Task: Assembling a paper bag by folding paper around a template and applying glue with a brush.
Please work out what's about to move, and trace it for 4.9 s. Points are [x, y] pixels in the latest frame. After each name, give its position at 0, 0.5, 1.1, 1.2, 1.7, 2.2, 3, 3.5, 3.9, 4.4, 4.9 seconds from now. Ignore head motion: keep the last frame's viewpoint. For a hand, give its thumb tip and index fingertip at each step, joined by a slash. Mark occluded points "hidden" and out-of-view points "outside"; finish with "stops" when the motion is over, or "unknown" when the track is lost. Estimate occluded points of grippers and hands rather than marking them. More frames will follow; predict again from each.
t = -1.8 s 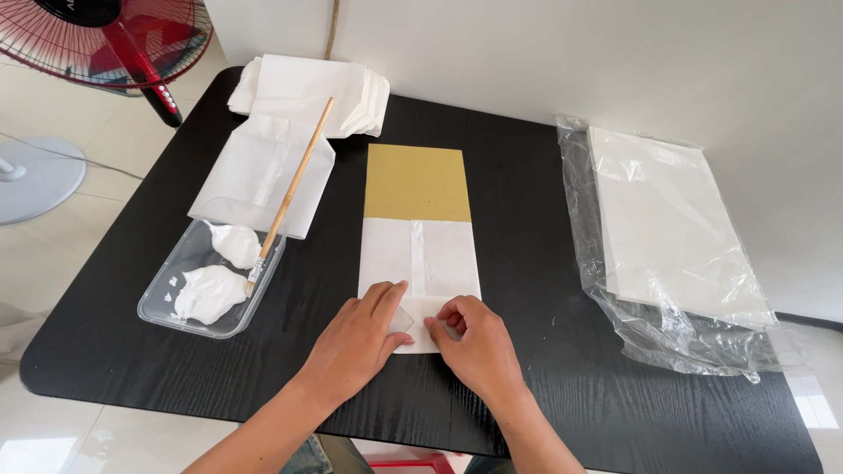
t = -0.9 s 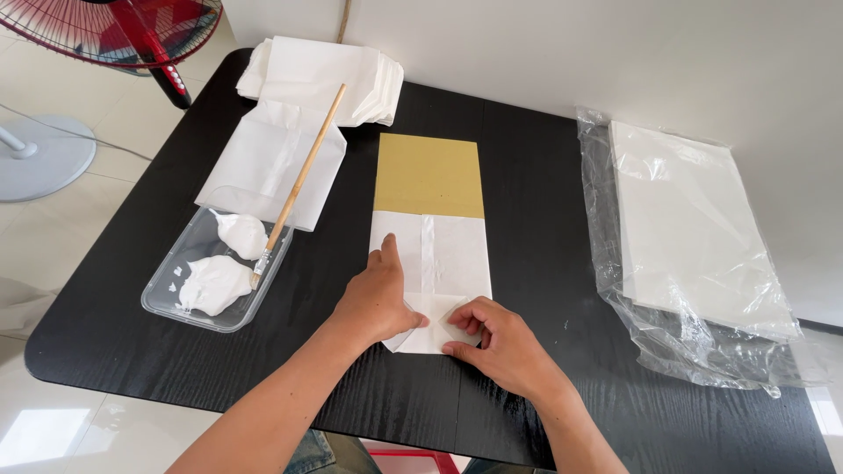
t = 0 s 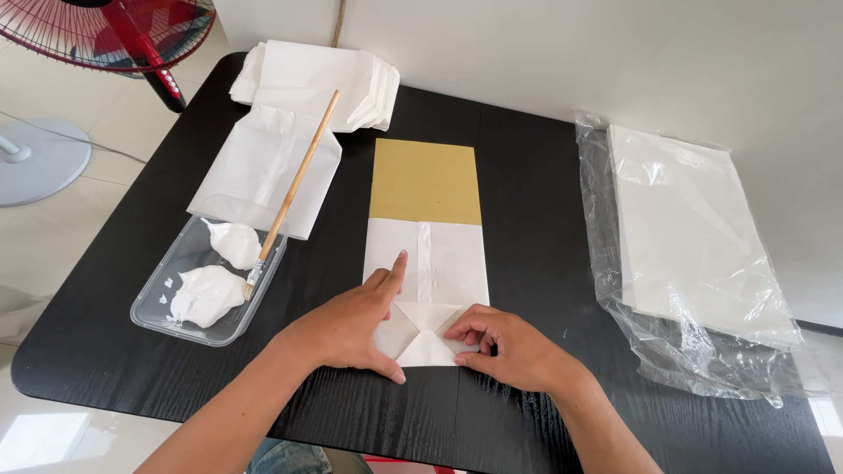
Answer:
wooden glue brush: [292, 192] [292, 192] [292, 192] [292, 192] [292, 192] [296, 153] [220, 188] [233, 179] [213, 214] [210, 196] [187, 203]
white paper bag wrapped around yellow template: [425, 290] [426, 288] [425, 289] [424, 289] [402, 279] stops
clear plastic glue tub: [209, 278] [209, 278] [209, 278] [209, 278] [209, 278] [209, 278] [209, 278] [209, 278] [203, 272] [213, 261] [215, 258]
left hand: [403, 383]/[404, 253] [412, 372]/[408, 251] [408, 365]/[404, 273] [418, 373]/[405, 299] [363, 411]/[366, 367] [368, 393]/[383, 351] [362, 384]/[373, 352] [270, 367]/[207, 367] [269, 325]/[137, 312] [271, 320]/[143, 297] [272, 316]/[142, 295]
right hand: [458, 360]/[446, 343] [448, 361]/[451, 348] [456, 363]/[447, 345] [458, 359]/[455, 336] [300, 183]/[318, 190] [272, 138]/[276, 151] [185, 189]/[198, 200] [200, 177]/[211, 189] [160, 237]/[172, 234] [168, 215]/[179, 211] [149, 230]/[146, 216]

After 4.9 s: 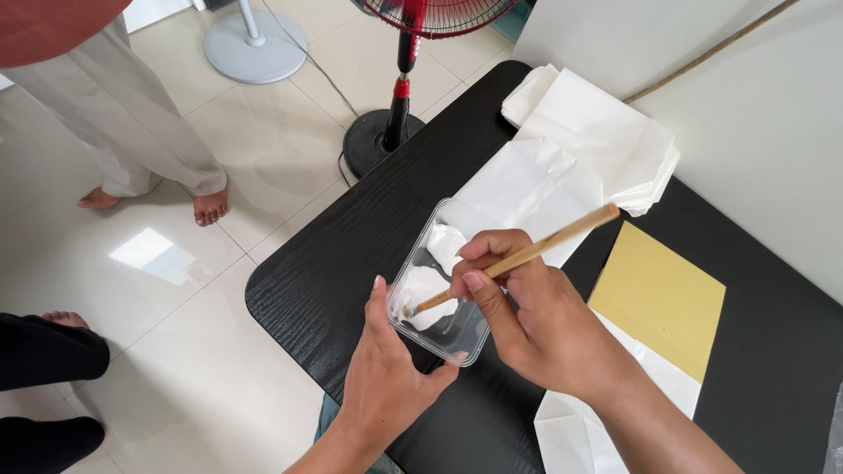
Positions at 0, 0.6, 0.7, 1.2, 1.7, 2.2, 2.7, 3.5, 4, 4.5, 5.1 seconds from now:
wooden glue brush: [507, 263] [573, 235] [619, 246] outside outside outside outside outside outside outside outside
white paper bag wrapped around yellow template: [632, 402] [632, 402] [632, 402] [632, 402] [622, 447] [620, 449] [615, 442] stops
left hand: [460, 360]/[374, 283] [465, 361]/[375, 285] [476, 369]/[378, 294] outside outside outside outside/[566, 437] outside/[567, 427] outside/[568, 425] outside/[573, 427] outside/[569, 421]
right hand: [473, 280]/[469, 259] [590, 218]/[589, 200] [638, 229]/[634, 209] outside outside outside outside outside outside outside outside

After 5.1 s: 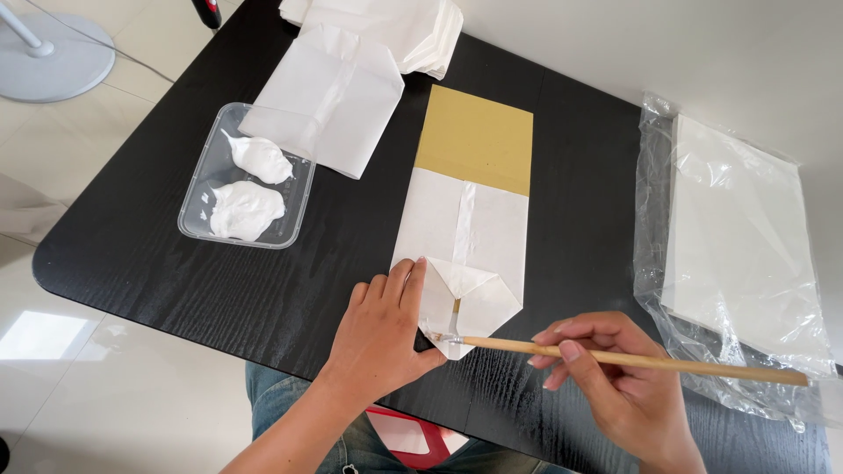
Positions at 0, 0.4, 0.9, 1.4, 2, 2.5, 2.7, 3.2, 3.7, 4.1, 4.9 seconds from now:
wooden glue brush: [616, 358] [645, 391] [660, 432] [654, 435] [636, 448] [614, 446] [620, 449] [663, 423] [669, 381] [613, 331] [625, 319]
left hand: [446, 350]/[421, 264] [448, 351]/[421, 264] [456, 349]/[422, 261] [467, 349]/[422, 262] [462, 347]/[423, 262] [464, 348]/[423, 261] [467, 346]/[425, 262] [470, 347]/[424, 261] [472, 346]/[427, 263] [468, 351]/[450, 268] [471, 353]/[448, 266]
right hand: [566, 346]/[556, 337] [587, 375]/[575, 358] [593, 400]/[583, 392] [628, 416]/[612, 402] [634, 435]/[611, 417] [616, 429]/[585, 429] [627, 426]/[592, 432] [652, 401]/[617, 400] [677, 362]/[642, 367] [630, 309]/[610, 318] [635, 296]/[617, 309]

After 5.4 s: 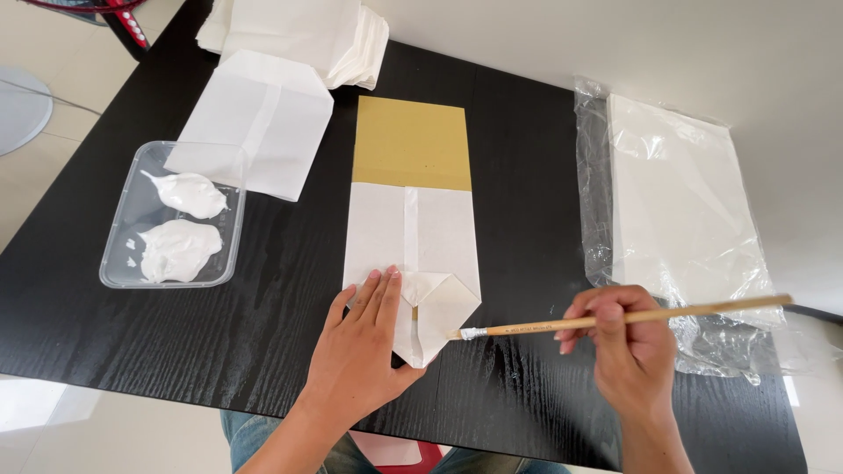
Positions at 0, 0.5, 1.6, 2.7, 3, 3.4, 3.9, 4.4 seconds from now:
wooden glue brush: [616, 319] [621, 395] [615, 410] [614, 399] [495, 208] [247, 145] [223, 167] [223, 167]
left hand: [429, 357]/[399, 275] [429, 358]/[398, 275] [430, 359]/[395, 274] [430, 358]/[393, 274] [405, 370]/[362, 283] [392, 370]/[359, 288] [392, 361]/[355, 286] [391, 345]/[400, 308]
right hand: [604, 304]/[590, 313] [574, 384]/[560, 380] [564, 406]/[549, 394] [591, 400]/[573, 392] [502, 178]/[501, 180] [232, 117]/[242, 124] [240, 121]/[281, 141] [476, 350]/[462, 329]

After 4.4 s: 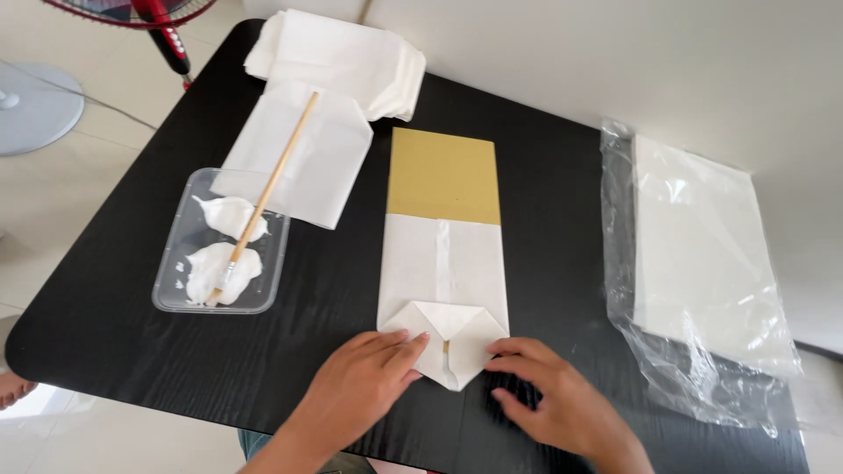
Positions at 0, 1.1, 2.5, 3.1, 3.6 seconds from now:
left hand: [413, 376]/[425, 341] [428, 359]/[429, 310] [438, 333]/[418, 279] [440, 334]/[413, 253] [425, 367]/[422, 267]
right hand: [498, 388]/[484, 366] [472, 362]/[480, 361] [450, 330]/[482, 343] [467, 356]/[485, 345] [482, 367]/[485, 347]

